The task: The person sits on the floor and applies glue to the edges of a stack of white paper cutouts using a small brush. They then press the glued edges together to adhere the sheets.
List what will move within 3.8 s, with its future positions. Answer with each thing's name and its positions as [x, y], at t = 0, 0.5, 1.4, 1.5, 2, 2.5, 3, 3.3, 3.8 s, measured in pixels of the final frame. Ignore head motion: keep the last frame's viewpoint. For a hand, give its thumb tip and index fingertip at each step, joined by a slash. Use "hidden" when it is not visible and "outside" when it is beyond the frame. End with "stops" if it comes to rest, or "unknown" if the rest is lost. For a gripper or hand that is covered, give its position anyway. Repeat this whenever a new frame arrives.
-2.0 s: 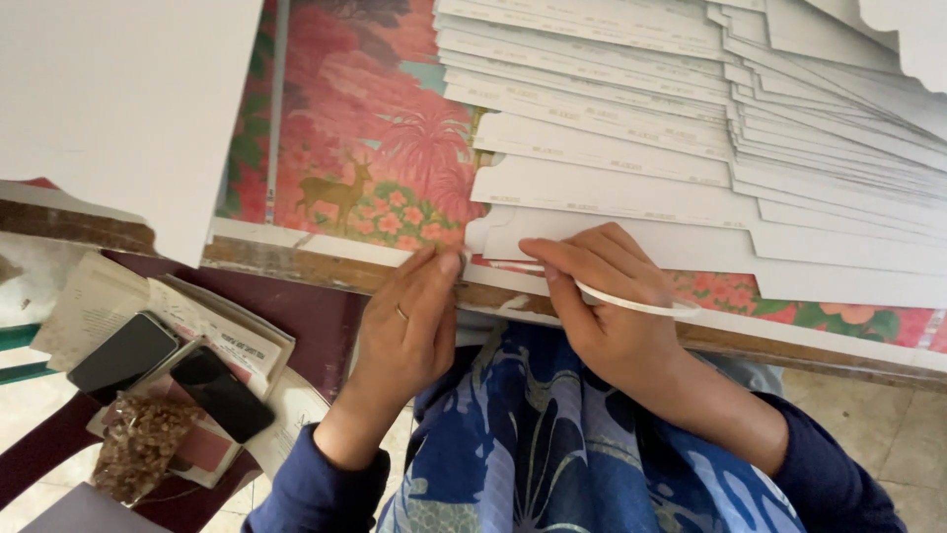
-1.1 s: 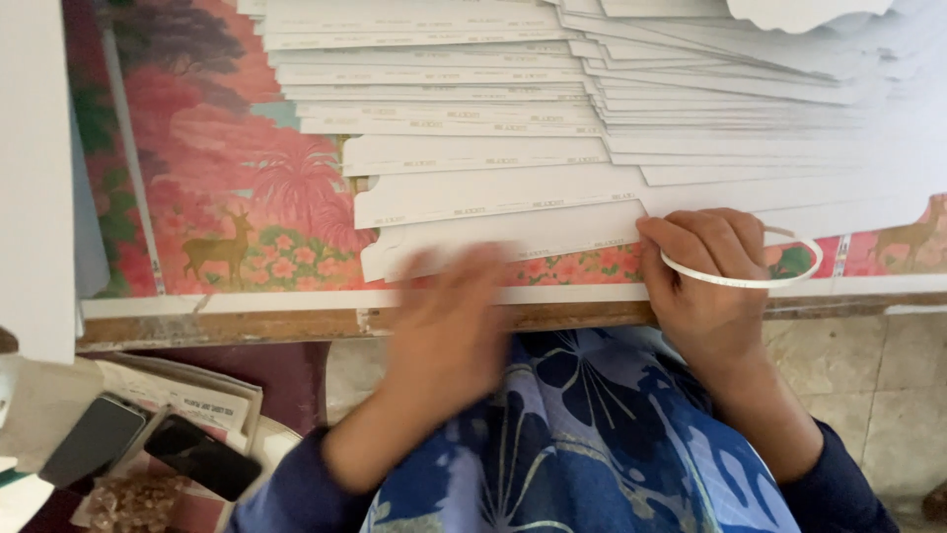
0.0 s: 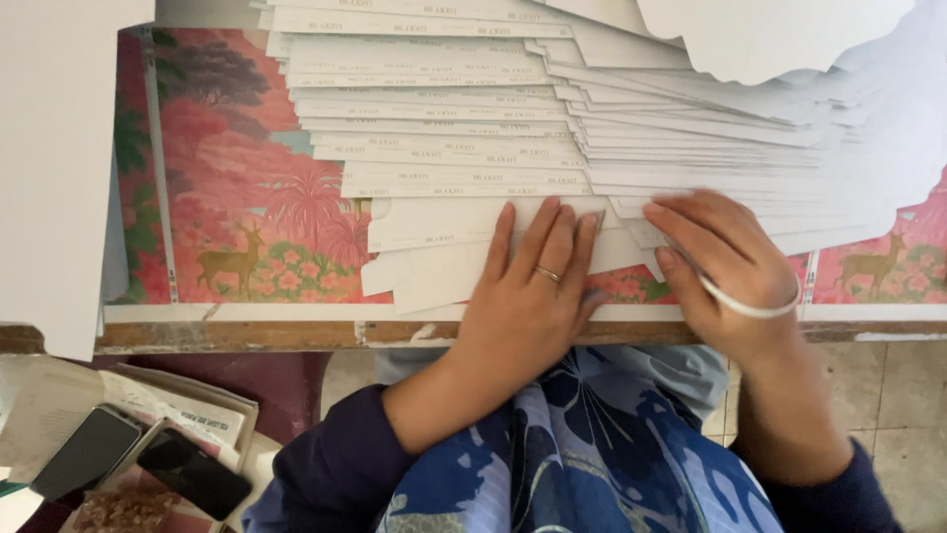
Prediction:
thin white tape roll: [749, 293] [681, 337] [770, 294] [779, 290] [824, 269] stops
small metal blade: [599, 222] [504, 234] [460, 262] [452, 268] [417, 296] [384, 322] [396, 314] [411, 309] hidden
white paper cutout with flap: [451, 275] [451, 275] [451, 275] [451, 275] [451, 275] [451, 275] [514, 268] [520, 269] [535, 257]
left hand: [611, 292]/[596, 222] [511, 310]/[506, 241] [474, 335]/[455, 306] [516, 361]/[502, 317] [365, 343]/[311, 306] [392, 345]/[372, 320] [400, 330]/[384, 311] [419, 337]/[420, 305] [573, 334]/[629, 345]
right hand: [662, 246]/[650, 216] [584, 309]/[570, 295] [819, 356]/[790, 274] [689, 364]/[670, 293] [462, 312]/[460, 315] [428, 300]/[431, 303] [660, 264]/[671, 270] [652, 252]/[661, 264] [680, 247]/[694, 239]

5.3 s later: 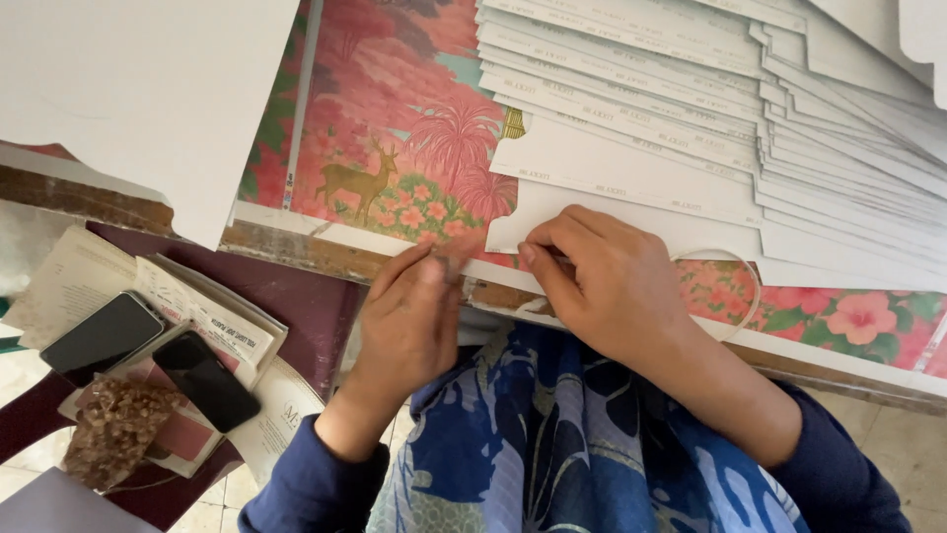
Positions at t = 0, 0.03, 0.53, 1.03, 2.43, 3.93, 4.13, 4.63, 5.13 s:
thin white tape roll: [713, 293] [713, 293] hidden hidden [902, 345] outside outside outside [919, 450]
small metal blade: [448, 269] [452, 268] [498, 242] [585, 223] [779, 241] hidden hidden [686, 194] outside
white scalloped paper cutout: [925, 37] [925, 37] [925, 37] [925, 37] [925, 37] [925, 37] [925, 37] outside outside
left hand: [454, 284]/[453, 259] [464, 284]/[472, 254] [484, 272]/[492, 240] [578, 275]/[579, 222] [716, 237]/[780, 232] [902, 488]/outside [812, 440]/outside [649, 266]/[688, 197] [902, 370]/outside
right hand: [529, 249]/[533, 255] [529, 248]/[533, 253] [724, 283]/[725, 254] [681, 332]/[687, 254] [891, 342]/[881, 323] outside outside outside outside/[927, 485]

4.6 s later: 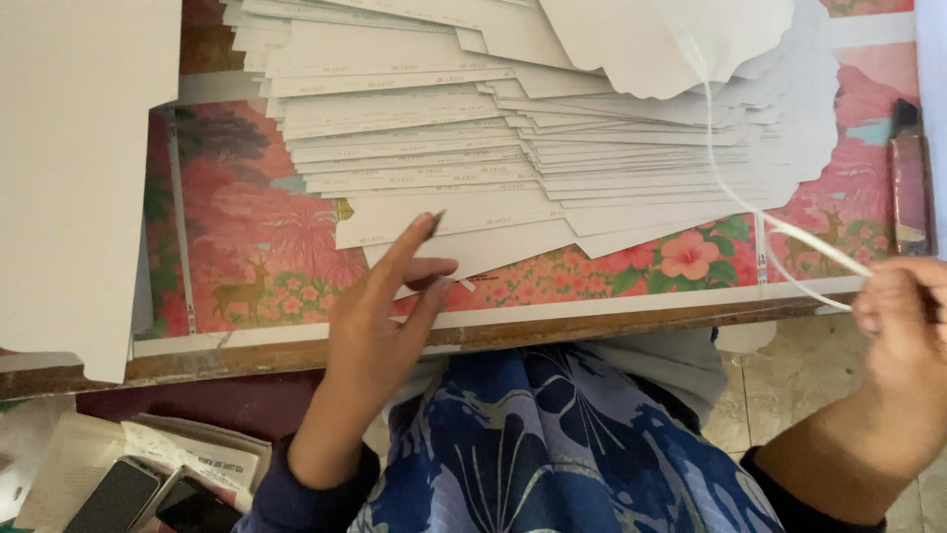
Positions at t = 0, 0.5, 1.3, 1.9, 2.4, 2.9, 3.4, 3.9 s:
thin white tape roll: [821, 266] [726, 356] [796, 275] [858, 263] [812, 272] [787, 271] [911, 281] [911, 281]
small metal blade: [436, 222] [739, 290] [616, 80] [567, 96] [520, 53] [472, 9] [598, 69] [681, 219]
white scalloped paper cutout: [666, 30] [600, 18] [540, 34] [497, 63] [503, 52] [521, 54] [543, 27] [543, 27]
left hand: [445, 281]/[429, 224] [654, 291]/[717, 271] [563, 135]/[609, 75] [509, 111]/[563, 82] [471, 67]/outside [466, 53]/[472, 8] [589, 175]/[577, 65] [654, 283]/[679, 208]
right hand: [891, 279]/[881, 277] [758, 383]/[744, 379] [831, 275]/[819, 281] [918, 266]/[912, 258] [895, 264]/[889, 269] [875, 267]/[867, 267] [917, 243]/outside [675, 279]/[701, 281]

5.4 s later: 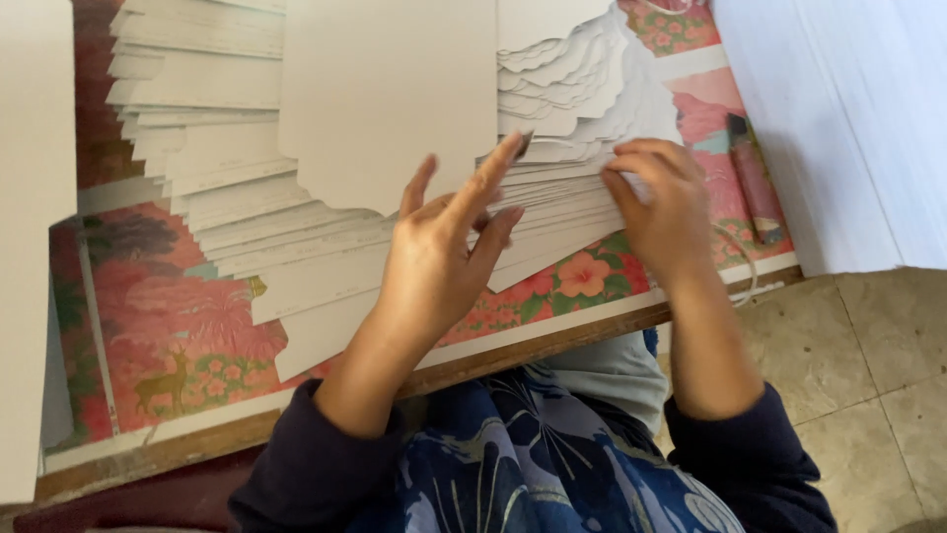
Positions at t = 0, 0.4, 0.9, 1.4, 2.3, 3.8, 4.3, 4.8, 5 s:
thin white tape roll: [722, 266] [722, 266] [722, 266] [722, 266] [722, 266] [680, 284] [595, 336] [420, 352] [350, 305]
small metal blade: [524, 145] [559, 121] [566, 121] [551, 119] [558, 110] hidden [628, 234] [448, 233] [406, 248]
left hand: [505, 204]/[504, 134] [577, 193]/[559, 116] [567, 192]/[569, 118] [551, 169]/[549, 118] [575, 192]/[560, 104] [684, 292]/[656, 179] [639, 298]/[638, 227] [485, 321]/[454, 229] [453, 320]/[405, 241]
right hand: [608, 173]/[613, 165] [623, 220]/[624, 218] [584, 200]/[580, 196] [581, 194]/[570, 195] [578, 199]/[572, 211] [736, 154]/[730, 113] [867, 163]/[772, 94] [545, 305]/[525, 294] [541, 294]/[539, 284]

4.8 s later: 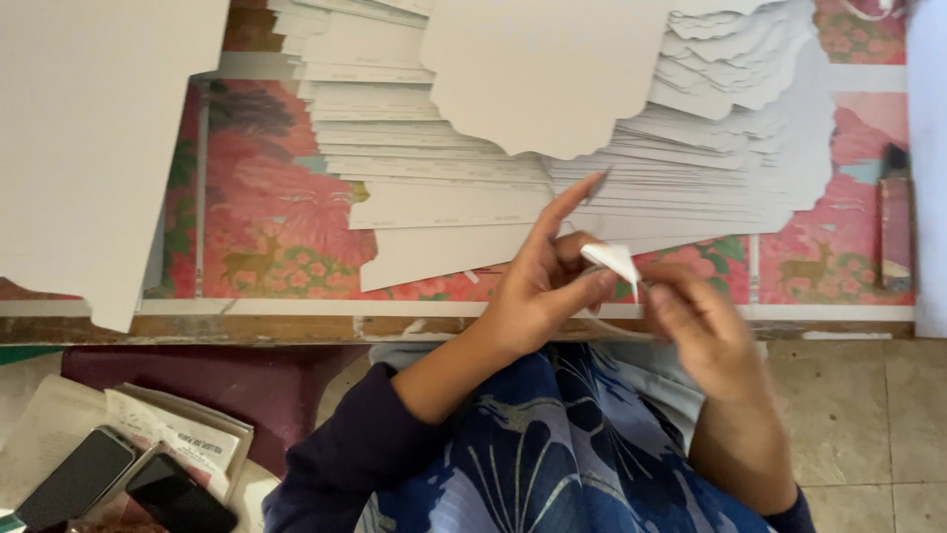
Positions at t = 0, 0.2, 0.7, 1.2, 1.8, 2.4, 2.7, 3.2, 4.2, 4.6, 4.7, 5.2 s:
thin white tape roll: [611, 281] [572, 213] [495, 298] [692, 332] [554, 279] [482, 254] [482, 260] [630, 252] [659, 238] [690, 239] [671, 246] [644, 280]
small metal blade: [598, 184] [548, 188] [550, 192] [538, 203] [301, 255] [306, 288] [349, 297] [357, 278] [370, 285] stops
left hand: [613, 282]/[599, 182] [575, 273]/[546, 180] [583, 302]/[555, 197] [550, 274]/[536, 199] [338, 303]/[322, 262] [329, 313]/[290, 282] [354, 317]/[335, 293] [363, 302]/[346, 275] [353, 308]/[362, 282] stops
right hand: [657, 288]/[631, 273] [667, 274]/[662, 264] [658, 280]/[674, 208] [617, 360]/[623, 295] [445, 285]/[450, 293] [411, 271]/[416, 285] [408, 271]/[415, 280] [603, 285]/[677, 184] [602, 237]/[602, 235] [636, 256]/[634, 269] [630, 287]/[633, 276] [670, 191]/[679, 154]

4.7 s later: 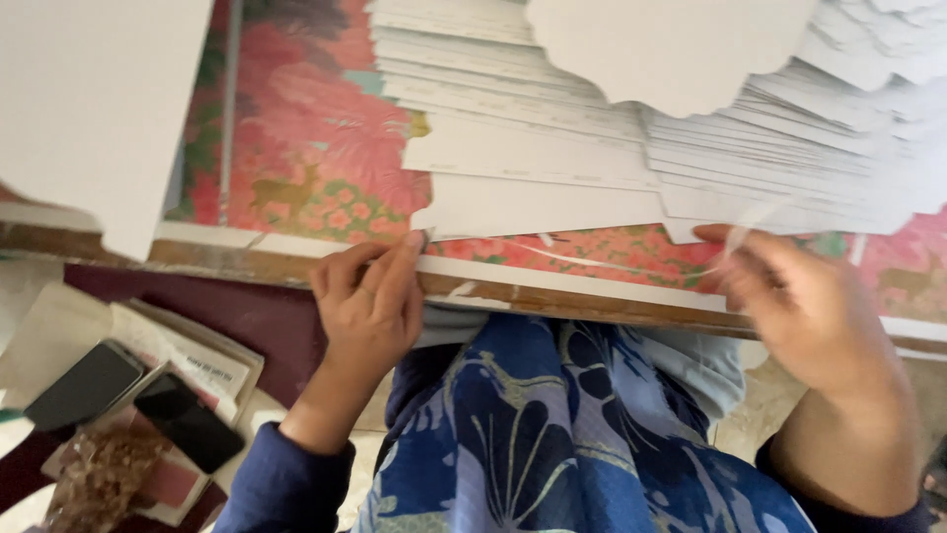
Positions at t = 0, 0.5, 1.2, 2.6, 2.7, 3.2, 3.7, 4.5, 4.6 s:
thin white tape roll: [769, 237] [722, 269] [722, 269] [806, 374] [773, 358] [763, 387] [757, 279] [787, 277] [816, 258]
small metal blade: [425, 238] [422, 241] [409, 229] hidden hidden [444, 224] [447, 228] [734, 284] [715, 282]
white paper cutout with flap: [540, 207] [540, 207] [540, 207] [540, 207] [540, 207] [540, 207] [543, 206] [538, 202] [545, 182]
left hand: [402, 270]/[419, 235] [399, 267]/[418, 237] [403, 264]/[402, 224] [689, 342]/[752, 356] [647, 327]/[713, 343] [442, 260]/[430, 225] [442, 265]/[434, 227] [648, 282]/[714, 282] [617, 280]/[698, 300]
right hand: [712, 278]/[714, 264] [793, 173]/[818, 128] [720, 337]/[725, 310] [686, 334]/[675, 238] [680, 310]/[640, 248] [673, 311]/[660, 295] [673, 218]/[673, 219] [680, 204]/[679, 209] [684, 204]/[700, 201]

